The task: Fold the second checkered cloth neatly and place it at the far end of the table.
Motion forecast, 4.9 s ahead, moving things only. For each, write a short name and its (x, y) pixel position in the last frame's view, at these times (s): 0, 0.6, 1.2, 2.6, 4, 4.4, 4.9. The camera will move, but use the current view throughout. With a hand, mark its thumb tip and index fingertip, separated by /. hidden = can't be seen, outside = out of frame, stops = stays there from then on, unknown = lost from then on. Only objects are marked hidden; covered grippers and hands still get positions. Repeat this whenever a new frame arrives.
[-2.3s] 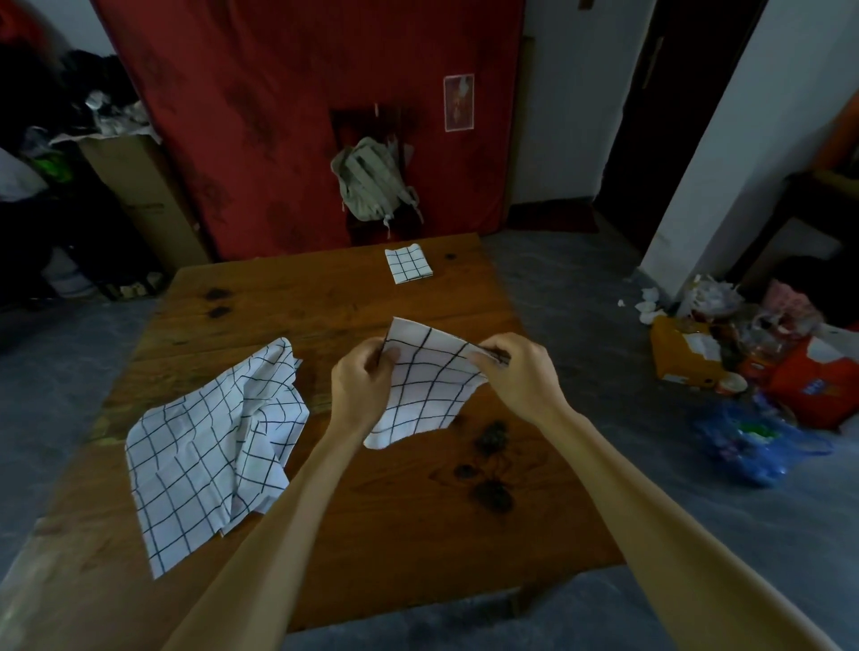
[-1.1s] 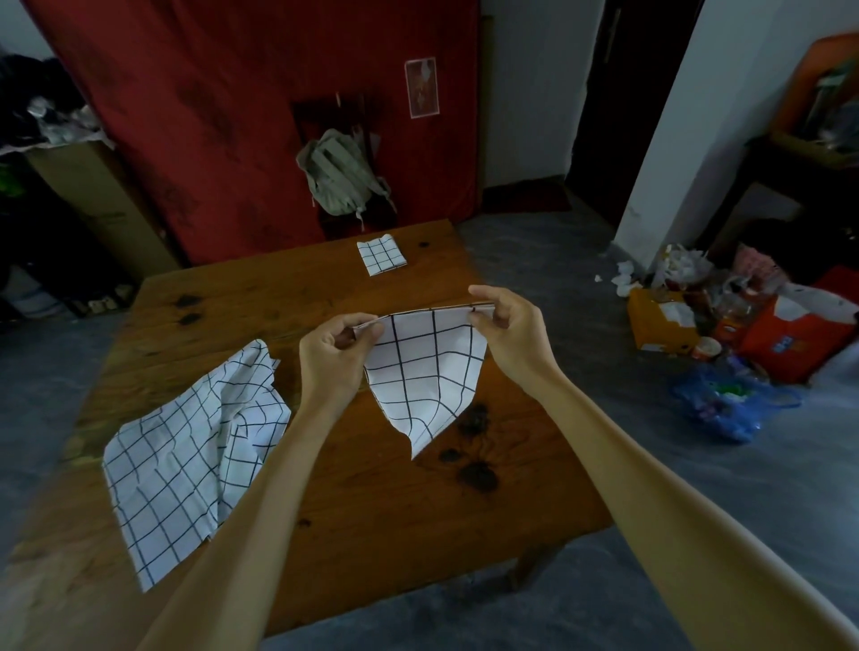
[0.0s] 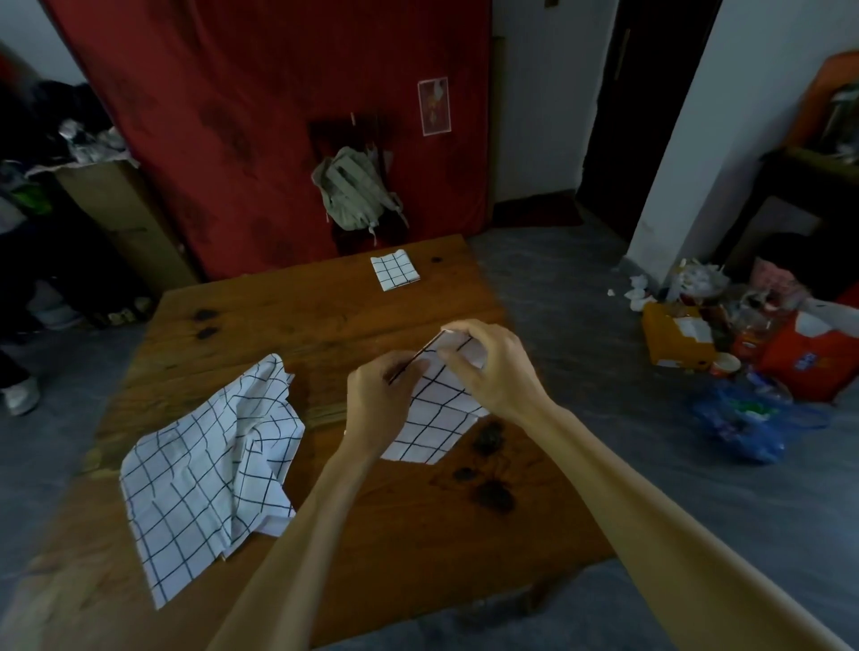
white checkered cloth: (436, 403) (441, 385) (436, 404) (466, 384) (454, 393) (468, 372) (468, 371)
left hand: (424, 362)/(426, 365) (424, 352)/(423, 348) (429, 346)/(431, 354) (460, 346)/(446, 328) (426, 366)/(429, 366) (430, 365)/(429, 370) (443, 352)/(432, 373)
right hand: (442, 348)/(439, 334) (463, 324)/(465, 343) (451, 333)/(468, 358) (475, 328)/(470, 346) (482, 327)/(486, 355) (497, 308)/(503, 338) (496, 308)/(492, 305)

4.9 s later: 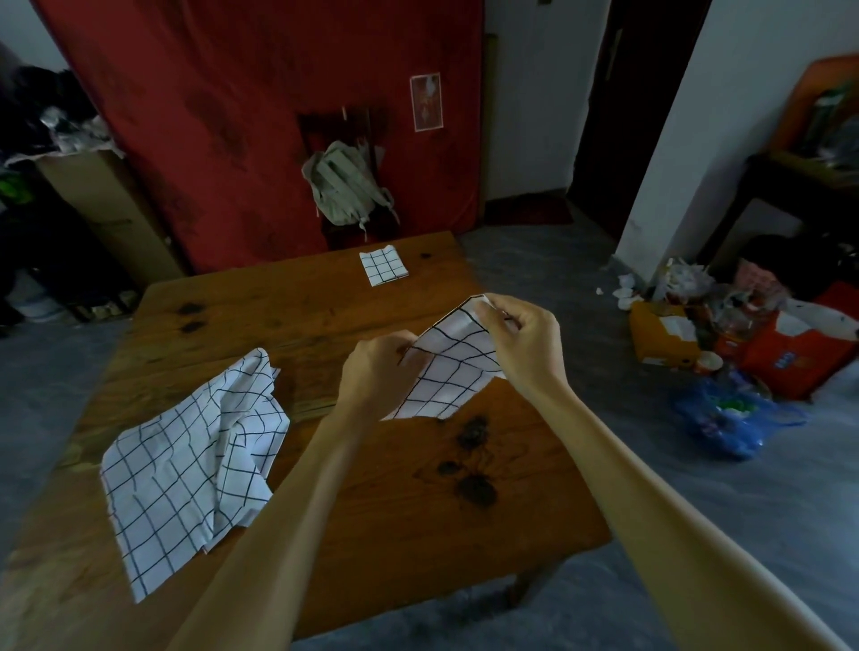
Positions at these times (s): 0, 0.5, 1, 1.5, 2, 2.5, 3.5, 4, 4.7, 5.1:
white checkered cloth: (450, 365) (429, 361) (452, 406) (451, 394) (424, 384) (444, 364) (428, 375) (442, 403) (397, 388) (413, 397)
left hand: (425, 346)/(414, 366) (413, 329)/(425, 336) (434, 331)/(449, 334) (427, 327)/(435, 331) (390, 317)/(395, 317) (419, 343)/(411, 345) (392, 332)/(380, 315) (433, 341)/(433, 343) (356, 312)/(358, 310) (408, 331)/(414, 334)
right hand: (477, 303)/(473, 300) (471, 320)/(456, 333) (464, 350)/(455, 339) (454, 350)/(452, 354) (476, 377)/(475, 382) (465, 330)/(454, 337) (460, 326)/(447, 338) (426, 352)/(425, 372) (459, 378)/(450, 389) (427, 343)/(421, 341)

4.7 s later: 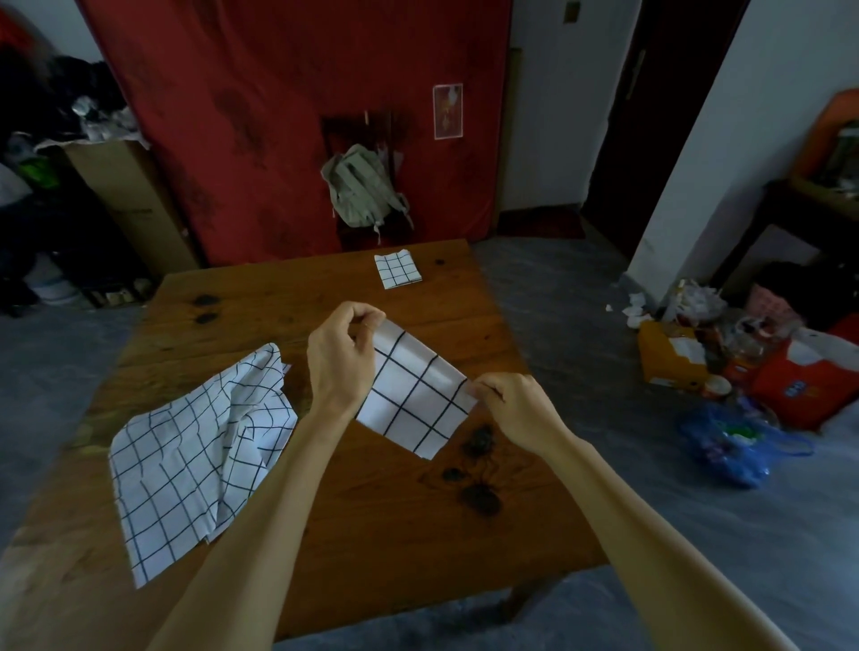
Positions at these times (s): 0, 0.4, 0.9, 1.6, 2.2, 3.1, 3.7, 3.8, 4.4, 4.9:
white checkered cloth: (412, 391) (427, 400) (418, 399) (432, 418) (401, 410) (639, 475) outside outside (732, 242) (660, 185)
left hand: (377, 313)/(378, 311) (427, 334)/(432, 338) (390, 313)/(393, 312) (436, 336)/(435, 332) (377, 388)/(377, 384) (614, 455)/(617, 446) outside outside (720, 235)/(709, 217) (654, 186)/(643, 172)
right hand: (473, 385)/(463, 394) (445, 348)/(438, 345) (464, 375)/(455, 380) (435, 362)/(435, 373) (434, 383)/(426, 385) (656, 461)/(656, 446) outside outside (741, 249)/(741, 225) (667, 187)/(660, 166)

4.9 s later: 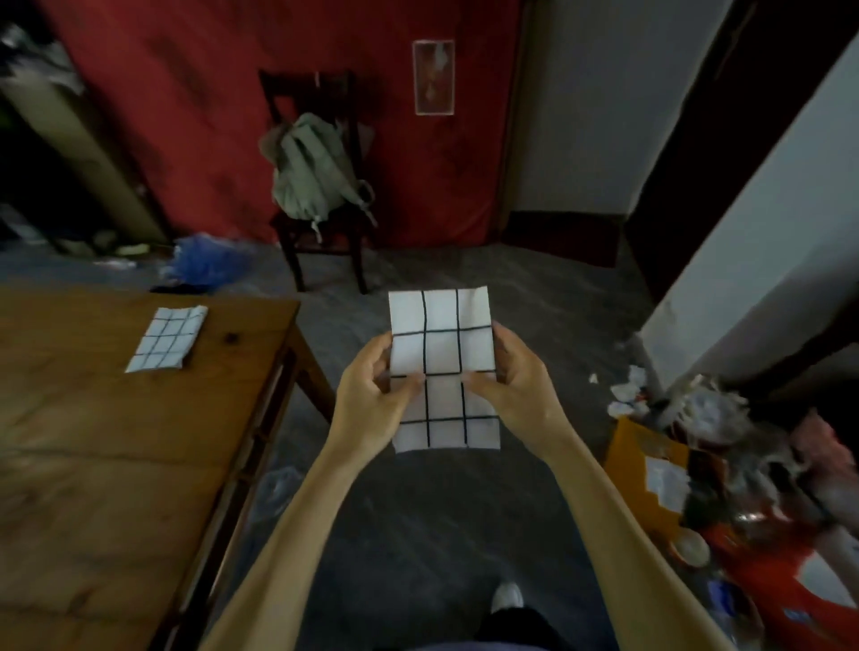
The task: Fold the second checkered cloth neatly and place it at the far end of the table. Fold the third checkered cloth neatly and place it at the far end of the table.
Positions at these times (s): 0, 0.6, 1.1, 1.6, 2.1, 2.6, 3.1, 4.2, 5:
white checkered cloth: (444, 369) (421, 239) (326, 170) (227, 179) (153, 204) (82, 267) (95, 327) hidden hidden
left hand: (422, 373)/(412, 336) (404, 235)/(393, 218) (310, 165)/(295, 153) (210, 171)/(199, 162) (144, 193)/(128, 188) (74, 259)/(55, 258) (97, 315)/(102, 335) (216, 139)/(226, 166) outside
right hand: (461, 374)/(470, 321) (437, 237)/(438, 203) (340, 170)/(335, 146) (234, 168)/(215, 153) (143, 181)/(110, 174) (59, 244)/(23, 249) (52, 314)/(40, 334) (180, 163)/(174, 192) outside

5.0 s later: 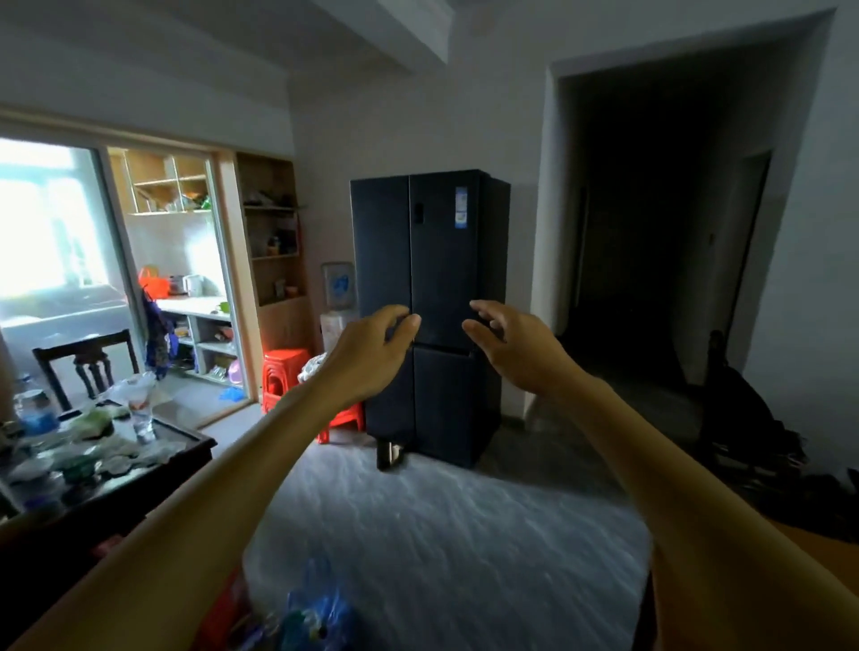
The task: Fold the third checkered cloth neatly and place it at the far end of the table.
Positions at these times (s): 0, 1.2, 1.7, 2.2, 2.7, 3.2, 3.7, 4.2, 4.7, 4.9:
left hand: (416, 318)/(413, 308) (464, 236)/(466, 231) (545, 246)/(544, 240) (617, 252)/(619, 247) (713, 274)/(727, 272) outside outside outside outside outside
right hand: (465, 324)/(471, 299) (486, 242)/(495, 232) (563, 247)/(572, 237) (635, 260)/(644, 253) (737, 281)/(754, 278) outside outside outside outside outside

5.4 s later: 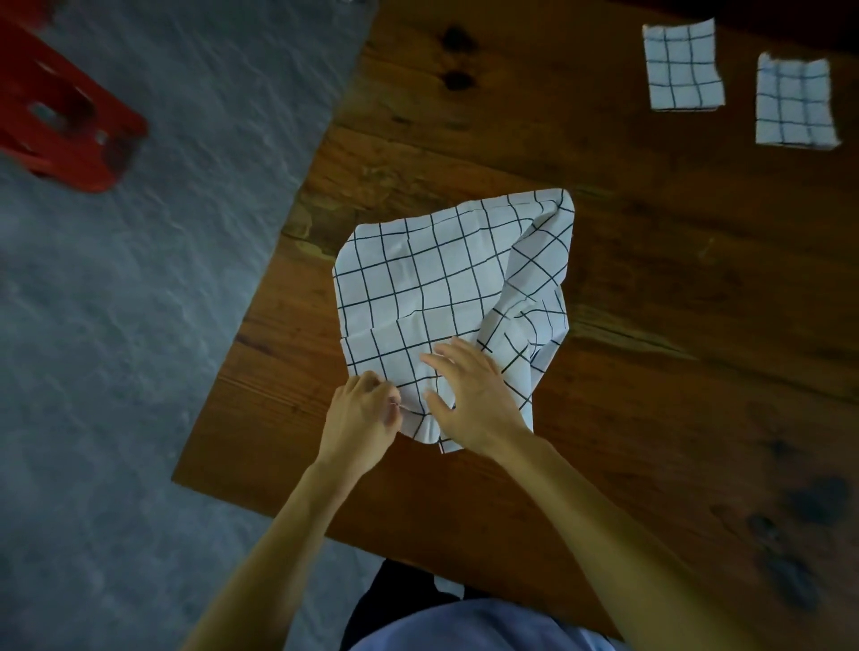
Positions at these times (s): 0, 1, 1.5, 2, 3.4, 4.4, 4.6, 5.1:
white checkered cloth: (446, 306) (464, 314) (478, 354) (478, 386) (811, 264) (847, 523) (779, 564) (699, 623)
left hand: (395, 412)/(393, 405) (323, 275)/(388, 337) (422, 296)/(426, 359) (453, 355)/(461, 342) outside (774, 647)/(790, 629) outside outside
right hand: (424, 385)/(422, 346) (491, 346)/(495, 331) (492, 425)/(496, 418) (582, 489)/(537, 425) outside outside outside outside

